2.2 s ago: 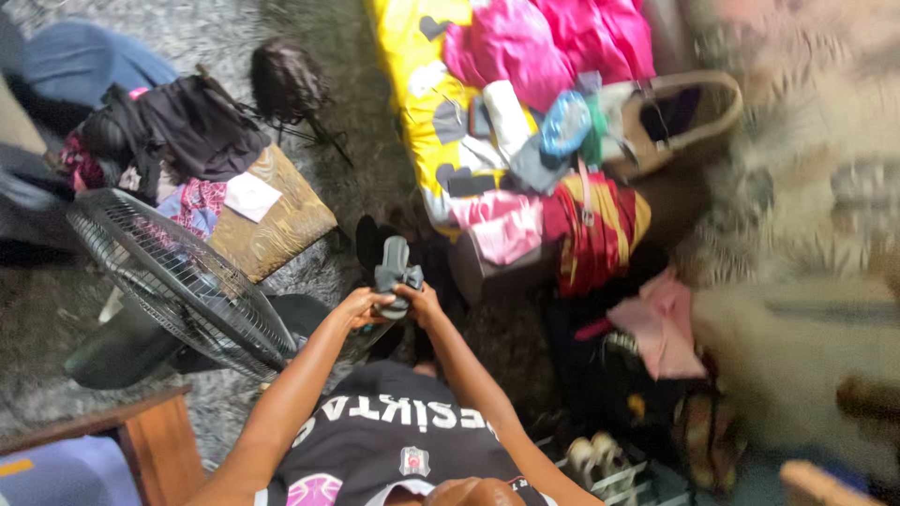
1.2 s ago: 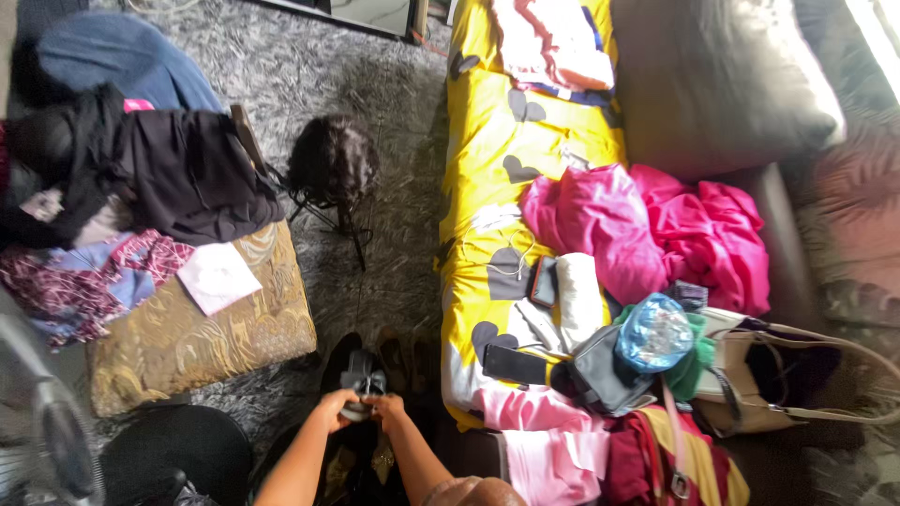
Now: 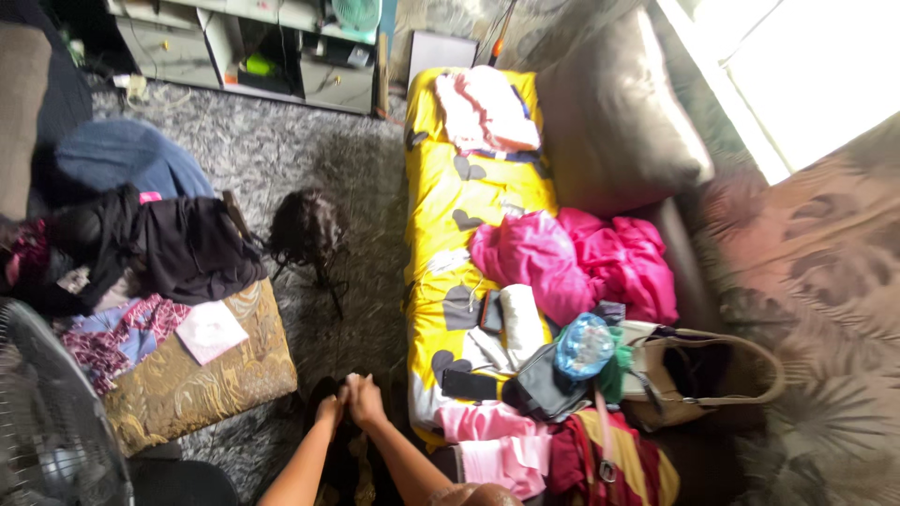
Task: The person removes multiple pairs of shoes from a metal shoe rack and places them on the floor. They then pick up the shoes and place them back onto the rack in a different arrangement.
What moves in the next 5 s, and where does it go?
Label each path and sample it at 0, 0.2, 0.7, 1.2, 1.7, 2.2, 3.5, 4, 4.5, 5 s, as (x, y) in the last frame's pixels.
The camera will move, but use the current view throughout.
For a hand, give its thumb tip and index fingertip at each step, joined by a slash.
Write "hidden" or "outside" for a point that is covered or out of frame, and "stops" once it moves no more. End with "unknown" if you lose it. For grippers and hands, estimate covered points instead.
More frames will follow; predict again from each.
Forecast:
left hand: (364, 415)/(357, 383) (305, 408)/(348, 380) (408, 420)/(366, 389) outside/(470, 466) outside outside outside outside outside outside
right hand: (337, 386)/(360, 364) (348, 385)/(336, 385) (428, 451)/(465, 410) outside outside outside outside outside outside outside

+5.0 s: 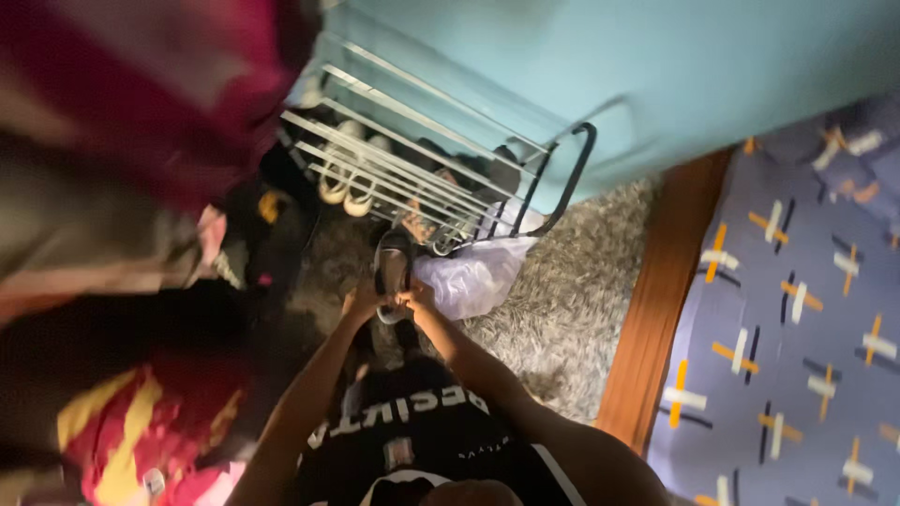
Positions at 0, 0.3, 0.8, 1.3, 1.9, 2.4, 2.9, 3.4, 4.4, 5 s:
dark grey flats with beige insoles: (394, 274) (361, 322) (345, 459) outside outside outside hidden hidden hidden hidden
left hand: (399, 297)/(386, 282) (378, 335)/(357, 332) (369, 468)/(366, 466) outside outside outside outside outside (396, 351)/(354, 345) (415, 282)/(384, 260)
right hand: (396, 289)/(393, 279) (377, 322)/(371, 310) (376, 442)/(370, 438) outside outside outside outside outside (425, 360)/(411, 304) (425, 319)/(444, 269)

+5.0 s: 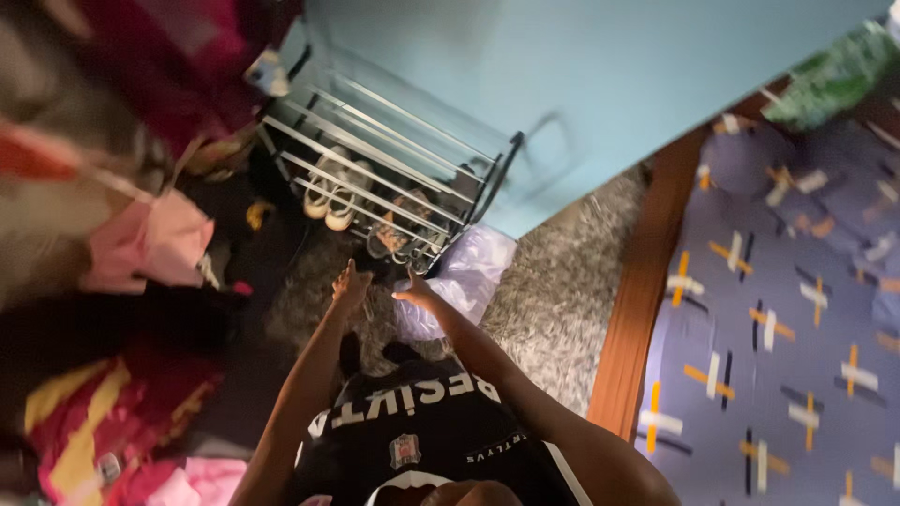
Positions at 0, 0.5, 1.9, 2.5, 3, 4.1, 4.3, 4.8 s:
woven brown slide sandals: (394, 232) (394, 232) (398, 242) (396, 253) (368, 257) (291, 268) (282, 287) (301, 368)
left hand: (376, 268)/(350, 249) (366, 247)/(340, 236) (394, 236)/(386, 217) (394, 243)/(386, 228) (369, 260)/(363, 256) (264, 294)/(270, 285) (267, 315)/(258, 307) (321, 393)/(296, 397)
right hand: (381, 296)/(402, 257) (374, 269)/(402, 256) (412, 245)/(413, 243) (415, 251)/(416, 249) (417, 243)/(421, 242) (301, 286)/(289, 275) (284, 304)/(281, 294) (312, 381)/(310, 378)

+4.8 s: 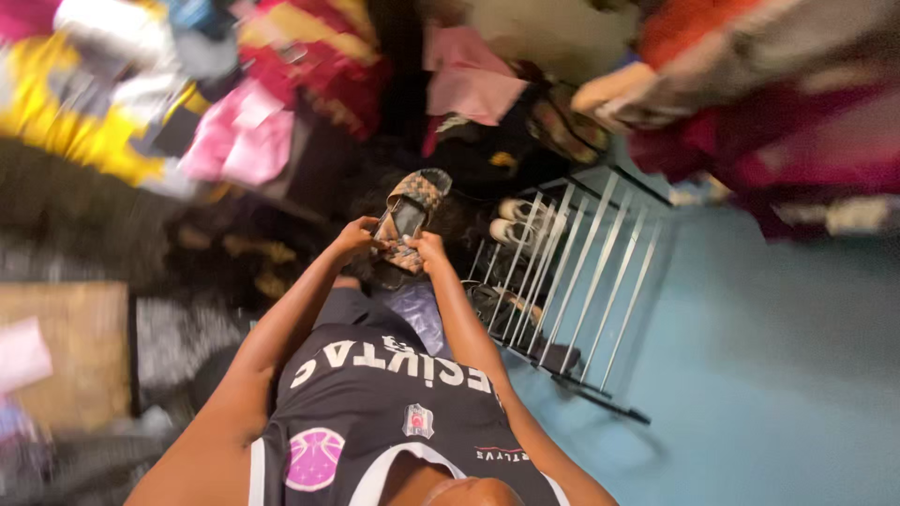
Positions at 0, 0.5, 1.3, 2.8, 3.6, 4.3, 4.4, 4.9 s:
woven brown slide sandals: (408, 222) (319, 292) (282, 307) (332, 271) stops
left hand: (391, 244)/(381, 219) (308, 350)/(283, 332) (269, 347)/(248, 340) (330, 310)/(310, 283) (376, 308)/(369, 279) (467, 300)/(480, 270) (478, 289)/(489, 264) (523, 267)/(525, 261)
right hand: (400, 234)/(401, 232) (305, 329)/(303, 322) (263, 334)/(261, 320) (326, 311)/(326, 275) (402, 304)/(421, 271) (464, 292)/(500, 302) (479, 284)/(489, 296) (521, 278)/(515, 274)

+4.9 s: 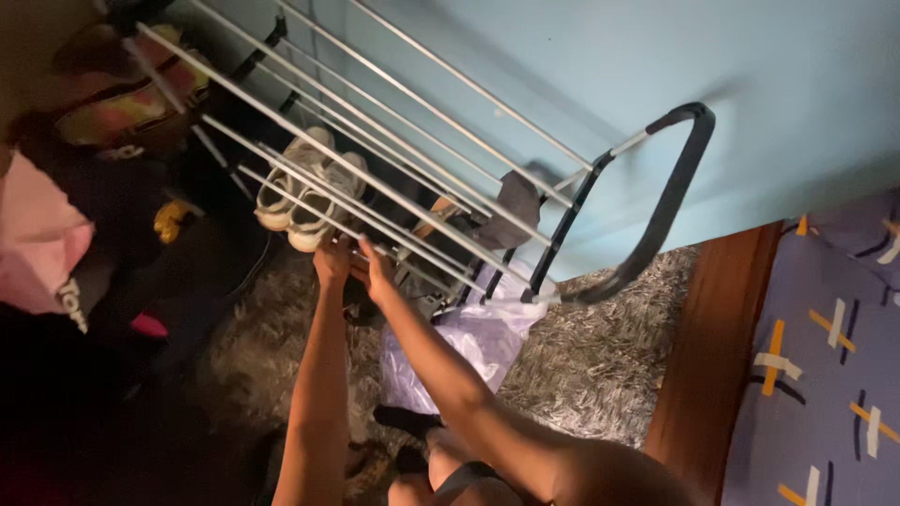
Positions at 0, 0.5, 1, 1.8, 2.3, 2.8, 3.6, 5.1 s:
black slip-on shoes: hidden (365, 276) (358, 302) (330, 475) (319, 422) (292, 404) stops
white sneaker: (292, 179) (292, 179) (292, 179) (292, 179) (292, 179) (292, 179) (292, 179) (276, 348)
white sneaker: (328, 201) (328, 201) (328, 201) (328, 201) (328, 201) (328, 201) (328, 201) (328, 334)
left hand: (346, 233)/(339, 224) (348, 226)/(342, 220) (305, 336)/(300, 327) outside (324, 471)/(329, 475) (288, 453)/(261, 487) (273, 278)/(223, 276) (258, 404)/(249, 393)
right hand: (364, 238)/(357, 245) (380, 229)/(392, 229) (349, 332)/(353, 327) outside/(340, 500) (314, 450)/(318, 441) (279, 451)/(289, 388) (301, 284)/(321, 282) (301, 375)/(299, 372)

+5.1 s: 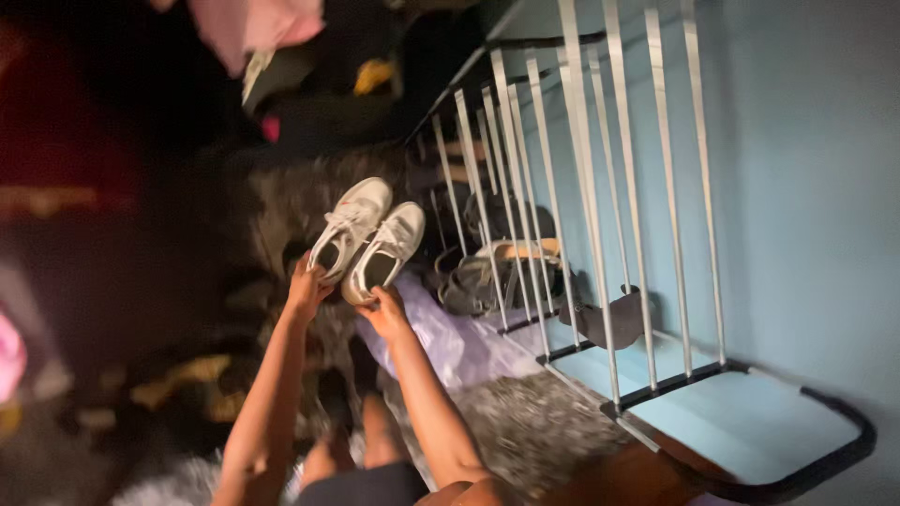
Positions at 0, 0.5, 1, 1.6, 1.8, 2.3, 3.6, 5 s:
white sneaker: (347, 229) (292, 366) (287, 290) (280, 263) (280, 263) (280, 263) (280, 263) hidden
white sneaker: (385, 253) (337, 352) (327, 279) (347, 225) stops
left hand: (325, 269)/(322, 254) (282, 395)/(281, 391) (283, 322)/(288, 320) (257, 302)/(210, 301) (265, 351)/(203, 339) outside outside outside/(399, 450)
right hand: (371, 279)/(368, 273) (322, 374)/(321, 378) (312, 301)/(304, 294) (254, 321)/(285, 274) (262, 362)/(289, 307) outside/(384, 444) outside outside

